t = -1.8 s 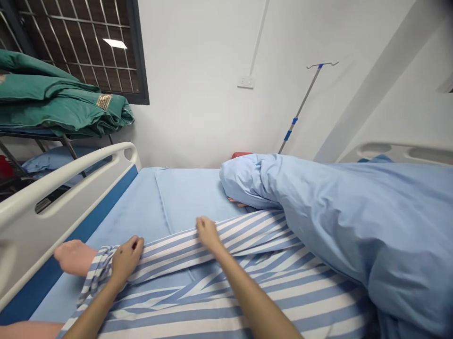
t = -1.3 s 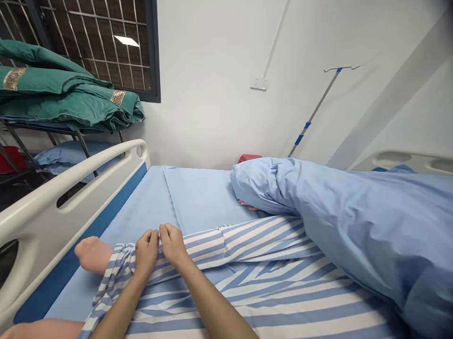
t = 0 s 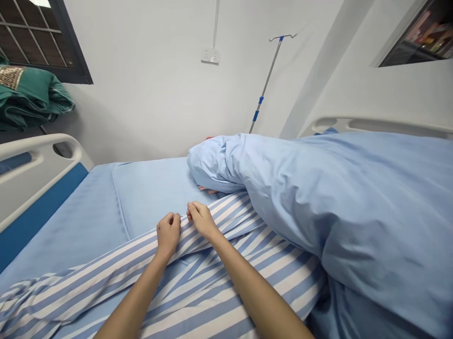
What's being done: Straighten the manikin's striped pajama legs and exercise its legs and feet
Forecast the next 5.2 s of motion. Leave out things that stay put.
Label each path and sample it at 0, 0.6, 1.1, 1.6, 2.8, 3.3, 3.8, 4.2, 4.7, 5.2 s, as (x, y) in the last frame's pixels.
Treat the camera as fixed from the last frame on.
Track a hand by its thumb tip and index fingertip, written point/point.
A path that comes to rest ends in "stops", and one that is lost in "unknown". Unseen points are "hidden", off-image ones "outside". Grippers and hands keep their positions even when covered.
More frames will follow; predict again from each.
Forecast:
left hand: (180, 214)/(180, 226) (217, 199)/(218, 209) (204, 203)/(207, 217) (71, 263)/(66, 282) (156, 216)/(158, 230) (201, 199)/(202, 212) (215, 199)/(217, 210) (152, 245)/(151, 267) outside outside
right hand: (187, 203)/(187, 216) (223, 192)/(223, 203) (228, 194)/(227, 203) (105, 249)/(111, 264) (165, 213)/(165, 226) (204, 201)/(207, 211) (226, 195)/(226, 203) (224, 202)/(223, 205) outside outside

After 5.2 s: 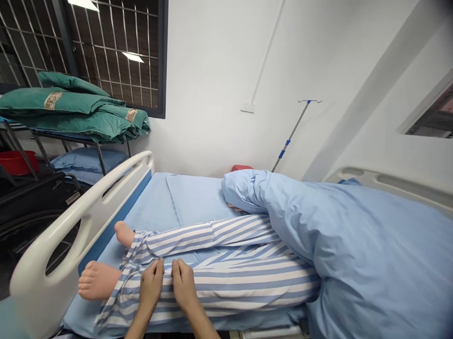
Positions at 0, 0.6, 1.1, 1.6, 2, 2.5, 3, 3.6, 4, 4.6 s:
left hand: (165, 258)/(163, 271) (190, 258)/(188, 274) (213, 255)/(210, 270) (231, 255)/(229, 268) (250, 255)/(249, 269) (273, 255)/(273, 269) (290, 259)/(289, 271) (200, 251)/(198, 266) (159, 264)/(156, 277) (151, 257)/(150, 271)
right hand: (174, 258)/(172, 274) (200, 260)/(198, 275) (218, 260)/(217, 274) (241, 261)/(238, 275) (263, 261)/(260, 274) (285, 260)/(281, 272) (307, 255)/(302, 266) (296, 257)/(292, 266) (283, 256)/(283, 265) (159, 260)/(158, 277)

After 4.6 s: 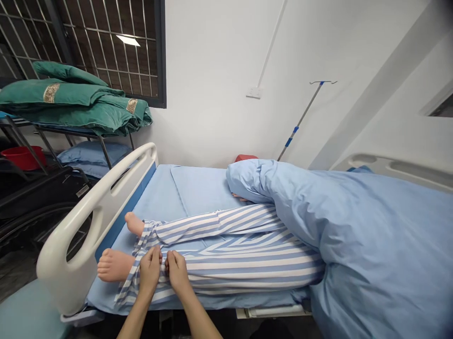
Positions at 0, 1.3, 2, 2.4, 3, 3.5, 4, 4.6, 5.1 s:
left hand: (161, 245)/(161, 258) (237, 248)/(233, 260) (279, 245)/(278, 258) (282, 249)/(280, 260) (218, 247)/(216, 261) (177, 248)/(174, 263) (167, 255)/(163, 269) (167, 260)/(165, 270) (164, 262)/(164, 271)
right hand: (169, 249)/(169, 263) (254, 249)/(249, 261) (295, 251)/(286, 262) (308, 242)/(301, 250) (299, 245)/(293, 252) (294, 246)/(290, 253) (286, 253)/(286, 257) (188, 265)/(185, 264) (168, 261)/(168, 263)

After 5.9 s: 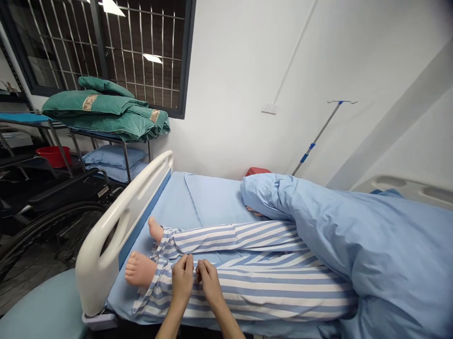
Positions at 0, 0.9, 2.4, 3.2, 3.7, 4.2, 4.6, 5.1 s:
left hand: (189, 257)/(188, 271) (253, 266)/(250, 278) (312, 279)/(313, 292) (191, 259)/(191, 271) (184, 265)/(186, 263) (184, 263)/(184, 259) (183, 266)/(186, 269) (185, 266)/(187, 269)
right hand: (199, 258)/(200, 273) (273, 267)/(270, 281) (337, 273)/(325, 279) (312, 275)/(311, 281) (245, 263)/(242, 260) (173, 249)/(170, 226) (171, 250)/(173, 235) (171, 249)/(173, 234)

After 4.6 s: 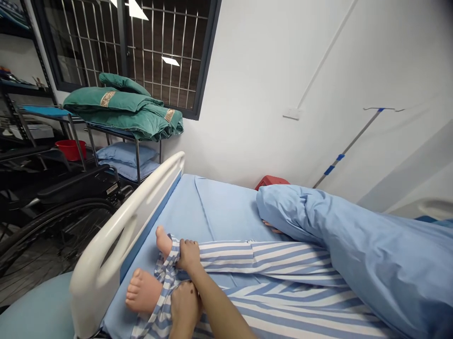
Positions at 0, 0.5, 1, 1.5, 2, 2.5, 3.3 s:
manikin's right leg in striped pajamas: (238, 257) (237, 255) (239, 255) (243, 255) (302, 238) (348, 211) (260, 260)
left hand: (192, 289)/(195, 292) (194, 290)/(197, 292) (195, 289)/(196, 291) (193, 284)/(191, 275) (244, 215)/(235, 206) outside/(402, 176) (199, 262)/(197, 267)
right hand: (179, 264)/(181, 246) (179, 264)/(181, 246) (180, 263)/(182, 244) (179, 264)/(183, 241) (226, 204)/(229, 186) (402, 141)/(368, 138) (188, 259)/(192, 236)

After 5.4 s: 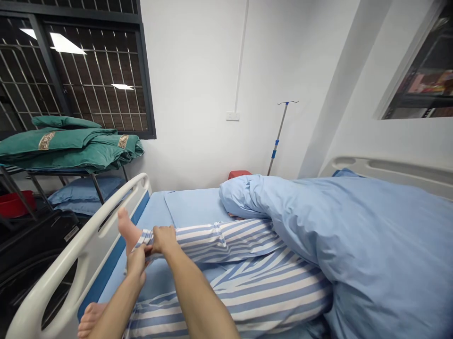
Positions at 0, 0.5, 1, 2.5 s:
manikin's right leg in striped pajamas: (209, 242) (207, 253) (224, 201) (200, 256)
left hand: (148, 247)/(150, 245) (151, 262)/(149, 263) (207, 162)/(204, 158) (160, 293)/(161, 282)
right hand: (150, 252)/(156, 234) (148, 273)/(154, 252) (191, 177)/(191, 169) (149, 273)/(149, 262)

